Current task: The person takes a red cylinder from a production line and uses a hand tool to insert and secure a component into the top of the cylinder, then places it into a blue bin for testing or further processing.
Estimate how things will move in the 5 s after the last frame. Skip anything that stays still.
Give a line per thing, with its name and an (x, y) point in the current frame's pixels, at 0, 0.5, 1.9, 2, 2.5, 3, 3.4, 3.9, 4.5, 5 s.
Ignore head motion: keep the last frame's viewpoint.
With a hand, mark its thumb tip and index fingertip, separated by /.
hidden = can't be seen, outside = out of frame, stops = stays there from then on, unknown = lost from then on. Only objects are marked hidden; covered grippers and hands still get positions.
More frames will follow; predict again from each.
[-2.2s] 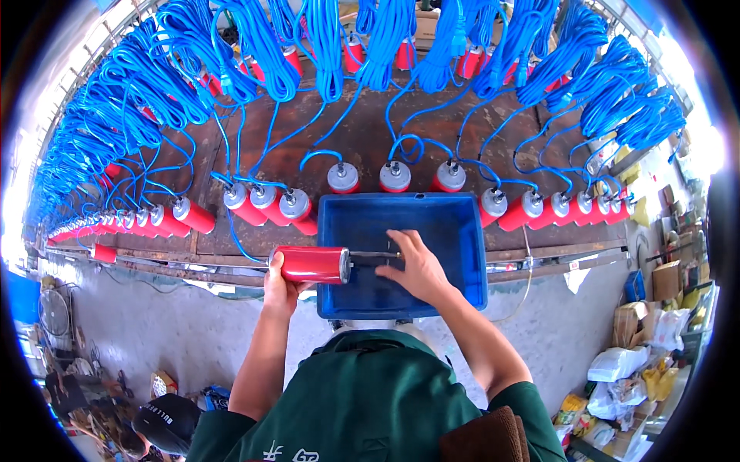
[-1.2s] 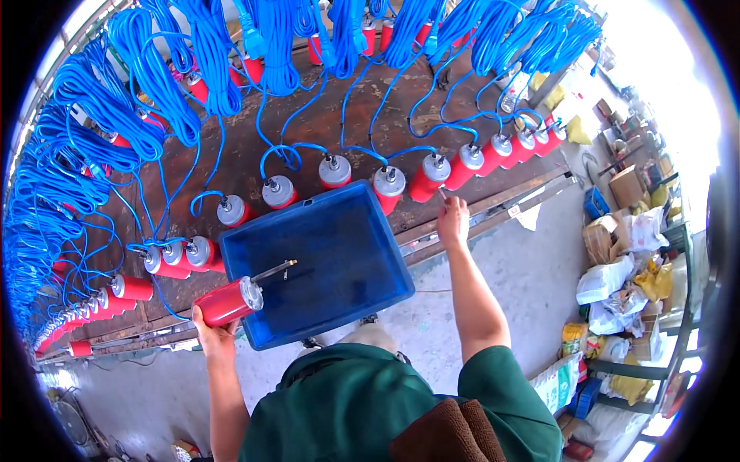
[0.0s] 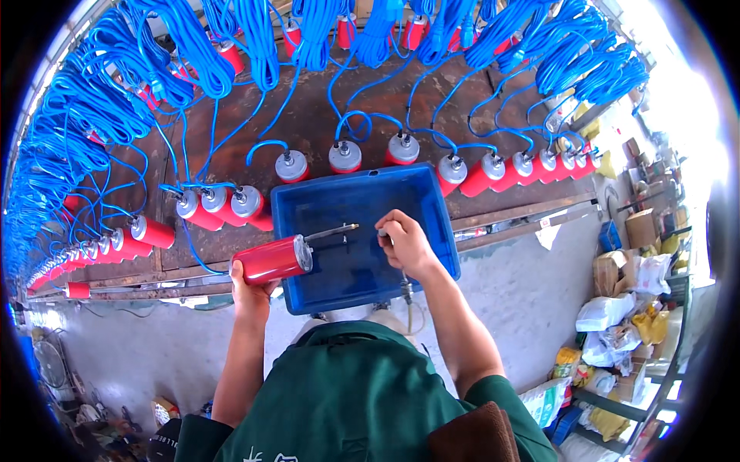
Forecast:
red cylinder with blue cable: (273, 260) (272, 261) (354, 234) (350, 234) (340, 242) stops
thin metal rod with valve tip: (331, 232) (332, 232) hidden hidden (396, 236) stops
metal air nozzle with hose: (398, 266) (376, 261) (494, 228) (493, 220) (489, 214) stops
left hand: (230, 260)/(253, 251) (234, 259)/(253, 251) (336, 222)/(320, 225) (326, 223)/(322, 225) (321, 251)/(320, 246) (338, 275)/(332, 261) (333, 279)/(330, 274) stops
right hand: (388, 225)/(377, 227) (368, 215)/(357, 221) (490, 226)/(486, 229) (488, 222)/(486, 223) (488, 231)/(490, 211) (488, 226)/(489, 212) (463, 242)/(464, 232) (450, 239)/(452, 226) (450, 238)/(452, 226) unknown

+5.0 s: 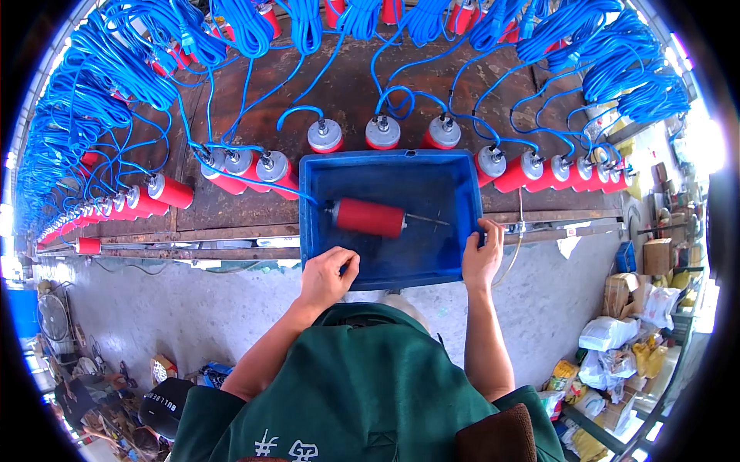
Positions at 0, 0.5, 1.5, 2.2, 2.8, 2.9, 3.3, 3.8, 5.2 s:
red cylinder with blue cable: (370, 217) (370, 217) (370, 217) (370, 217) (365, 217) (364, 218) (365, 217) (360, 214) (312, 240)
thin metal rod with valve tip: (428, 219) (428, 219) (428, 219) (423, 219) (417, 218) (417, 218) (418, 217) (419, 216) (375, 227)
left hand: (358, 257)/(355, 257) (357, 257)/(355, 257) (357, 257)/(354, 257) (362, 230)/(379, 201) (352, 233)/(376, 198) (351, 233)/(374, 198) (353, 232)/(376, 197) (343, 233)/(379, 192) (307, 258)/(332, 215)

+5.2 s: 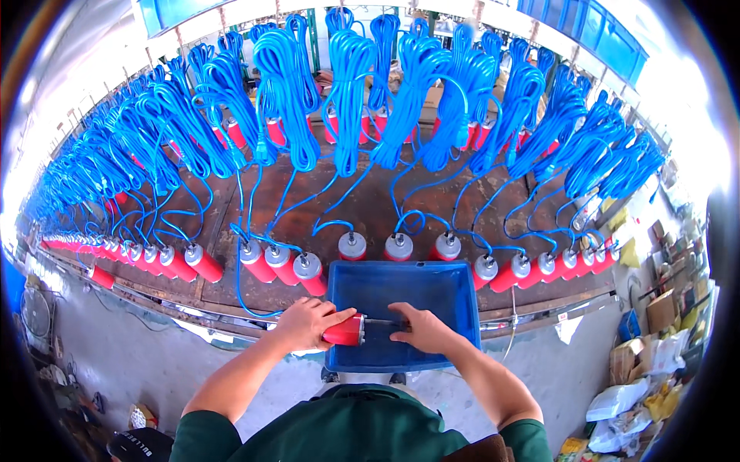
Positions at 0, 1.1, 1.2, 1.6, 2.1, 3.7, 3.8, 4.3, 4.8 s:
red cylinder with blue cable: (334, 329) (329, 324) (332, 324) (332, 328) (334, 328) (343, 329) (343, 328) (333, 328) (232, 282)
thin metal rod with valve tip: (387, 322) (379, 320) (378, 319) (384, 319) (383, 318) (388, 316) (379, 323) (378, 331) (424, 331)
left hand: (327, 344)/(353, 310) (324, 344)/(347, 310) (325, 344)/(349, 309) (328, 344)/(351, 309) (329, 343)/(354, 308) (329, 345)/(357, 310) (331, 347)/(354, 312) (303, 315)/(312, 313) (236, 276)/(213, 263)
right hand: (393, 330)/(392, 313) (392, 330)/(384, 306) (394, 327)/(394, 310) (401, 321)/(394, 317) (396, 330)/(396, 321) (366, 326)/(375, 318) (356, 337)/(366, 324) (350, 350)/(365, 318) (395, 334)/(402, 324)

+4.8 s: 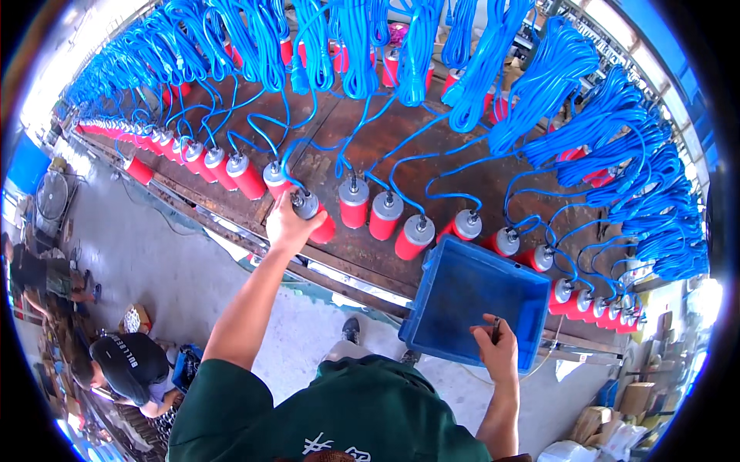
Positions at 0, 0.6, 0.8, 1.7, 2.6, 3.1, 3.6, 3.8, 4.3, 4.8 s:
red cylinder with blue cable: (314, 217) (315, 195) (316, 199) (310, 198) stops
red cylinder with blue cable: (354, 202) (354, 202) (354, 202) (349, 222) (409, 293) stops
thin metal rod with valve tip: (496, 330) (493, 341) (497, 337) (498, 356) (482, 348) (467, 328) (464, 328) stops
left hand: (325, 213)/(298, 190) (330, 194)/(310, 170) (331, 198)/(309, 173) (362, 224)/(342, 196) (383, 269)/(382, 272) stops
right hand: (480, 327)/(484, 318) (478, 336)/(482, 331) (483, 332)/(486, 327) (494, 363)/(494, 351) (487, 354)/(490, 346) (475, 338)/(475, 327) (475, 337)/(472, 326) (479, 333)/(475, 328) (481, 320)/(470, 340) (484, 323)/(473, 343)

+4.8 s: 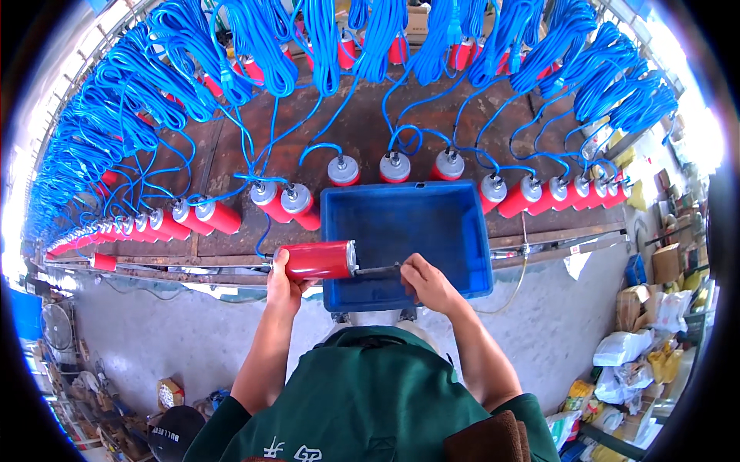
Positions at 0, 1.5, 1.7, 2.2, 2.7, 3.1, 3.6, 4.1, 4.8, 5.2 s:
metal air nozzle with hose: (525, 236) (525, 236) (525, 236) (525, 236) (525, 236) (525, 236) (525, 236) (525, 236) (530, 231) (488, 284)
left hand: (281, 248)/(298, 248) (286, 248)/(301, 249) (285, 248)/(302, 248) (282, 249)/(299, 248) (281, 249)/(298, 248) (282, 249)/(298, 248) (277, 247)/(295, 246) (272, 251)/(284, 248) stops
right hand: (405, 259)/(408, 283) (394, 269)/(391, 263) (404, 269)/(397, 253) (394, 263)/(391, 260) (388, 270)/(398, 257) (389, 261)/(389, 263) (393, 275)/(388, 257) (485, 222)/(488, 218) (524, 237)/(526, 233) (479, 266)/(478, 251)

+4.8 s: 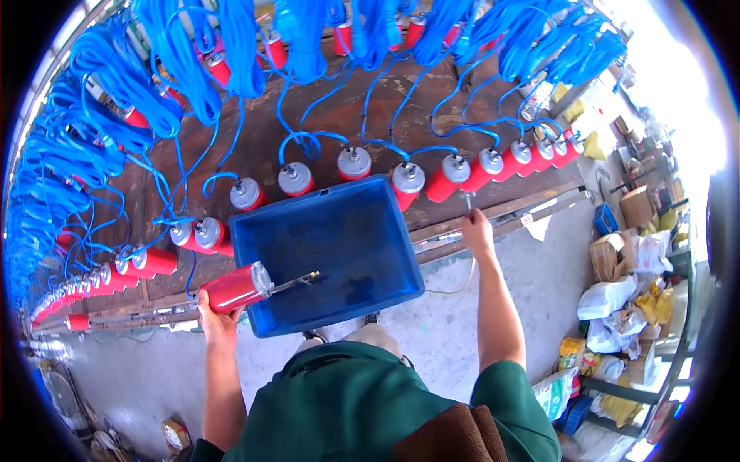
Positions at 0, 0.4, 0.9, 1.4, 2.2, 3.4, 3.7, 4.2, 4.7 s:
red cylinder with blue cable: (236, 289) (240, 287) (240, 287) (240, 287) (249, 280) (304, 262) stops
thin metal rod with valve tip: (295, 282) (301, 281) (302, 279) (301, 280) (303, 269) (349, 272) (359, 272) stops
metal air nozzle with hose: (471, 211) (411, 290) (345, 304) (340, 305) (472, 208) (467, 212) (458, 221) stops
left hand: (198, 288)/(214, 281) (203, 286)/(219, 282) (208, 285)/(225, 278) (209, 286)/(225, 279) (225, 281)/(223, 277) (287, 277)/(283, 271) (281, 278)/(273, 263) (228, 257)/(224, 246) (211, 261)/(207, 254)
right hand: (465, 218)/(468, 213) (401, 268)/(399, 252) (336, 261)/(325, 266) (335, 261)/(324, 266) (461, 205)/(452, 203) (470, 219)/(472, 204) (439, 230)/(441, 216) (406, 248)/(407, 234) (405, 247)/(405, 235)

